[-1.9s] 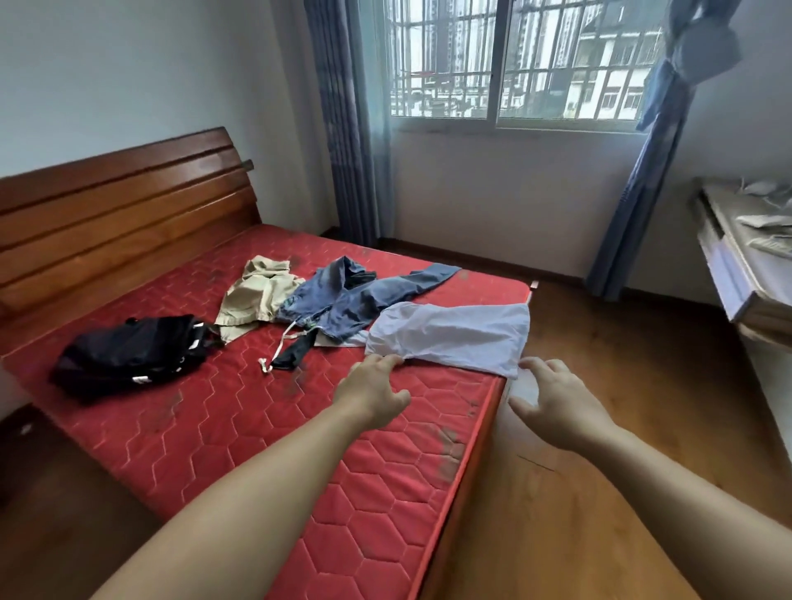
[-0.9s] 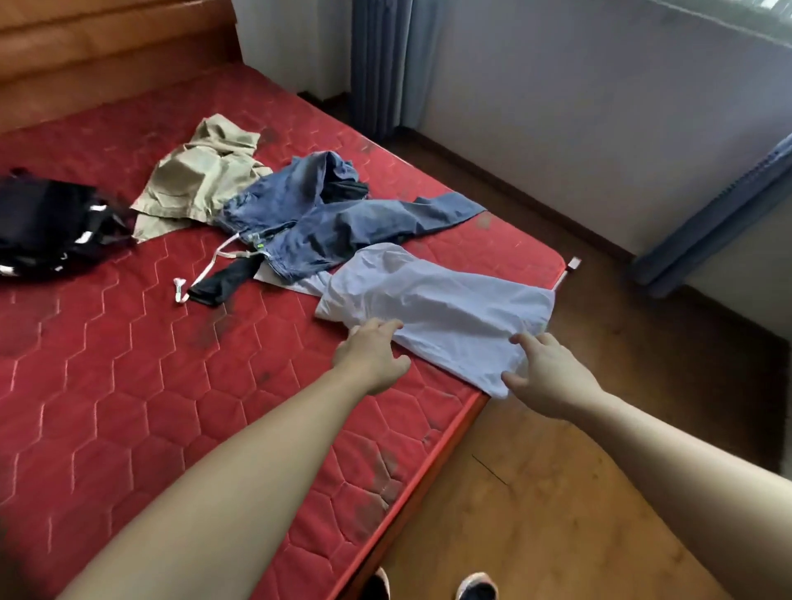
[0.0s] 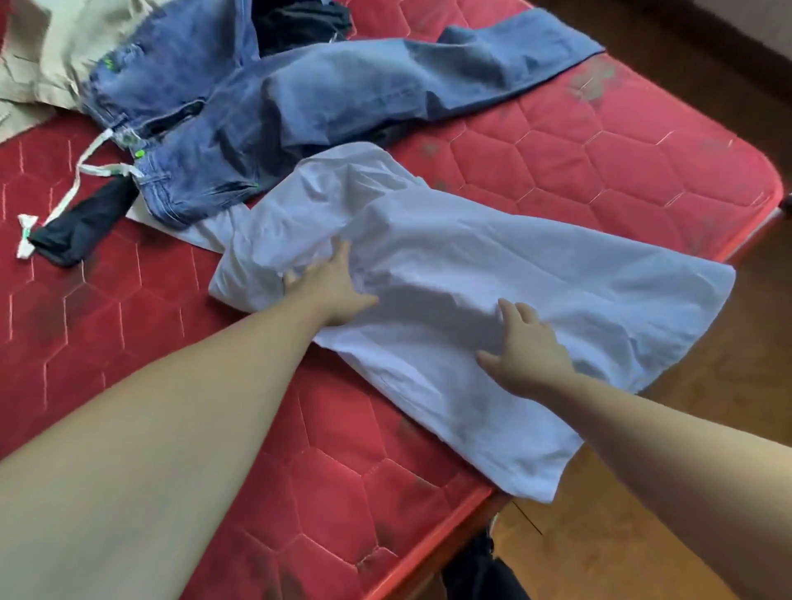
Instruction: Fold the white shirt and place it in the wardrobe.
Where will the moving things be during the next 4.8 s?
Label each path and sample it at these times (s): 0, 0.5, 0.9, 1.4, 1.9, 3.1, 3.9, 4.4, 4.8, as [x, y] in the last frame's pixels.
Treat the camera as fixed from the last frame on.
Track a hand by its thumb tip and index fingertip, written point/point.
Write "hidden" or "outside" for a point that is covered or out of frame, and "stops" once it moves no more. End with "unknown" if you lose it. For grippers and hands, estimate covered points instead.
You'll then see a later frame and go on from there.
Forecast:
white button-up shirt: [458, 303] [442, 310] [399, 315] hidden hidden hidden hidden hidden hidden
left hand: [376, 297]/[343, 237] [365, 289]/[358, 299] [276, 254]/[287, 257] unknown
right hand: [480, 351]/[503, 301] [491, 333]/[489, 320] [473, 277]/[470, 274] unknown

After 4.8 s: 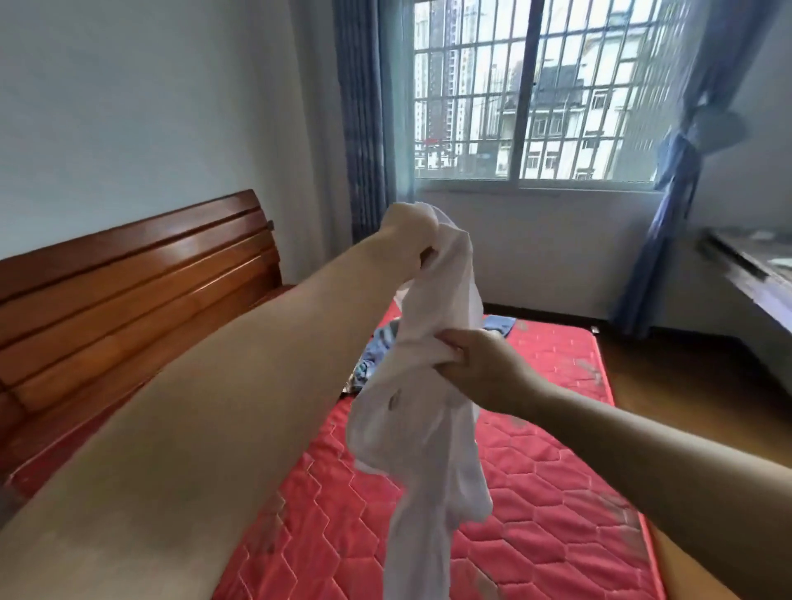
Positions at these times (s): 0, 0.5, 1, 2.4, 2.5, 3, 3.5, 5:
white button-up shirt: [424, 408] [485, 447] [551, 427] [448, 360] [448, 361] [495, 432] [489, 531] [469, 537]
right hand: [434, 360]/[432, 348] [548, 266]/[532, 273] [600, 299]/[600, 312] [502, 275]/[507, 283] [499, 276]/[509, 288] [586, 410]/[575, 383] [568, 403]/[575, 418] [506, 551]/[517, 533]

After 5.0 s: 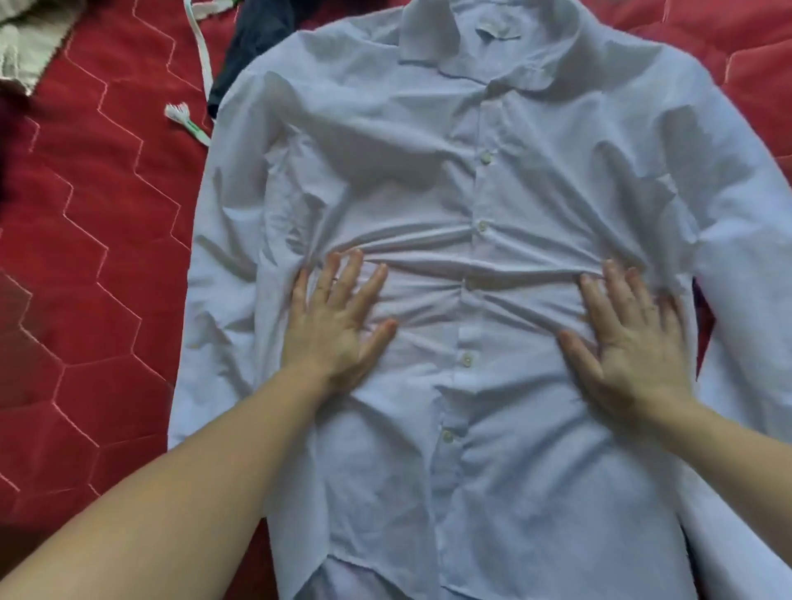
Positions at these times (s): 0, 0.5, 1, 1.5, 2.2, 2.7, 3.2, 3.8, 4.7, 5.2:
white button-up shirt: [470, 297] [470, 297] [470, 297] [489, 336] [466, 325] [456, 303] [453, 319] [476, 300] [503, 282] [507, 277]
left hand: [390, 322]/[380, 270] [440, 465]/[448, 407] [514, 513]/[511, 465] [706, 586]/[690, 533] [631, 512]/[627, 480] [534, 589]/[537, 565] [589, 430]/[582, 408] [698, 261]/[698, 258] [710, 78]/[706, 87] [699, 38]/[692, 42]
right hand: [560, 330]/[581, 279] [515, 458]/[533, 392] [701, 513]/[743, 454] outside [660, 578]/[627, 543] [579, 588]/[579, 583] [663, 415]/[617, 411] outside/[706, 225] [781, 169]/[720, 171] [789, 161]/[761, 197]

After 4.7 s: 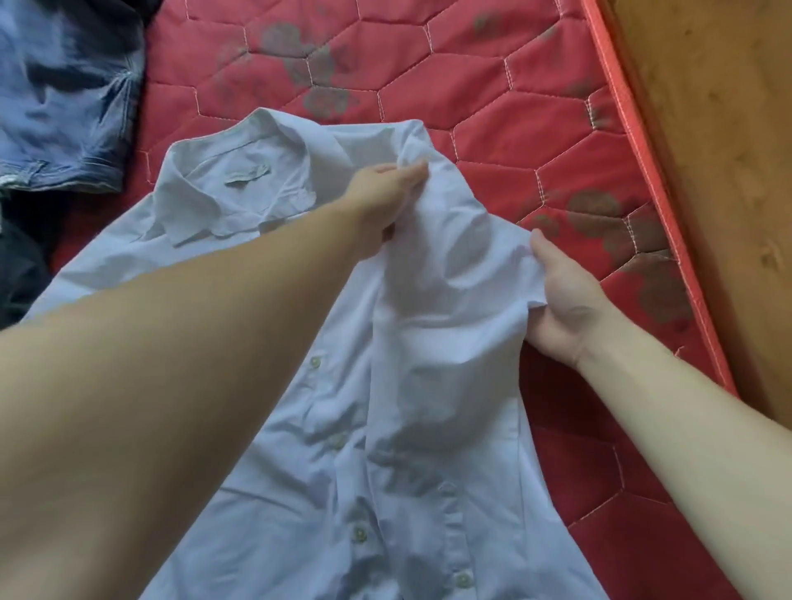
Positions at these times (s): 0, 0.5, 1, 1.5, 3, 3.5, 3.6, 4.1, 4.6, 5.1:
white button-up shirt: [334, 427] [336, 420] [337, 431] [337, 431] [337, 431] [337, 431] [353, 439] [342, 454] [409, 401] [418, 414]
left hand: [429, 171]/[432, 178] [406, 137]/[410, 134] [413, 158]/[391, 96] [432, 364]/[422, 317] outside outside outside outside [94, 547]/[108, 512] [139, 394]/[133, 366]
right hand: [526, 234]/[485, 242] [531, 221]/[528, 258] [418, 268]/[443, 214] [416, 207]/[431, 147] [461, 598]/[450, 536] outside outside outside outside [235, 438]/[297, 436]

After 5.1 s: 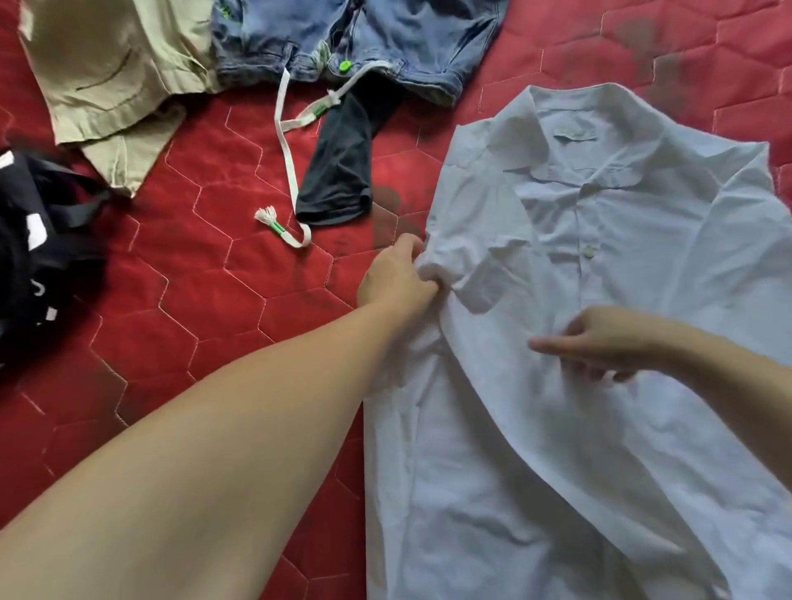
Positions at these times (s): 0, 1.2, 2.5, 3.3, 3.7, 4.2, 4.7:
white button-up shirt: [594, 402] [573, 371] [583, 394] [573, 402] [580, 417] stops
left hand: [428, 277]/[425, 253] [366, 256]/[371, 245] [411, 303]/[417, 306] [428, 441]/[439, 420] [461, 497]/[470, 492] outside/[500, 558] outside
right hand: [527, 344]/[566, 366] [420, 280]/[426, 291] [519, 586]/[509, 589] [522, 492]/[527, 528] [528, 551]/[531, 574] [532, 592]/[521, 586] outside/[509, 599]

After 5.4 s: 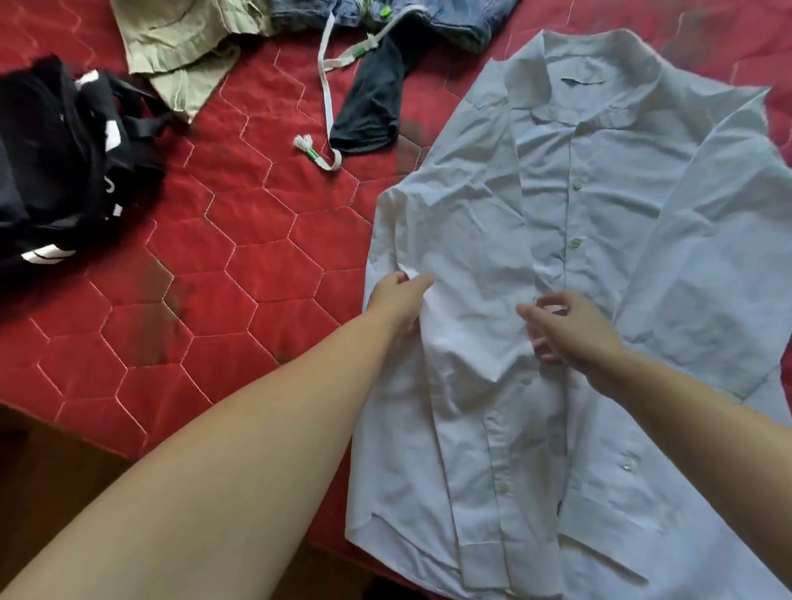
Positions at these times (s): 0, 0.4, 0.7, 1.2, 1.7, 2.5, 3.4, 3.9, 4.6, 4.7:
white button-up shirt: [575, 322] [559, 294] [549, 273] [548, 269] [568, 250] [581, 248] [573, 352] [576, 364] [587, 359] [589, 360]
left hand: [435, 276]/[430, 284] [413, 173]/[413, 189] [391, 179]/[401, 201] [415, 189]/[416, 178] [470, 72]/[451, 60] [532, 80]/[536, 101] [466, 260]/[477, 256] [554, 224]/[539, 199] [524, 312]/[546, 324] [519, 328]/[556, 339]
right hand: [516, 303]/[530, 303] [482, 151]/[505, 154] [450, 120]/[454, 126] [431, 141]/[433, 125] [670, 118]/[654, 93] [636, 79]/[638, 85] [686, 290]/[687, 289] [640, 257]/[636, 248] [658, 213]/[660, 260] [633, 200]/[656, 238]

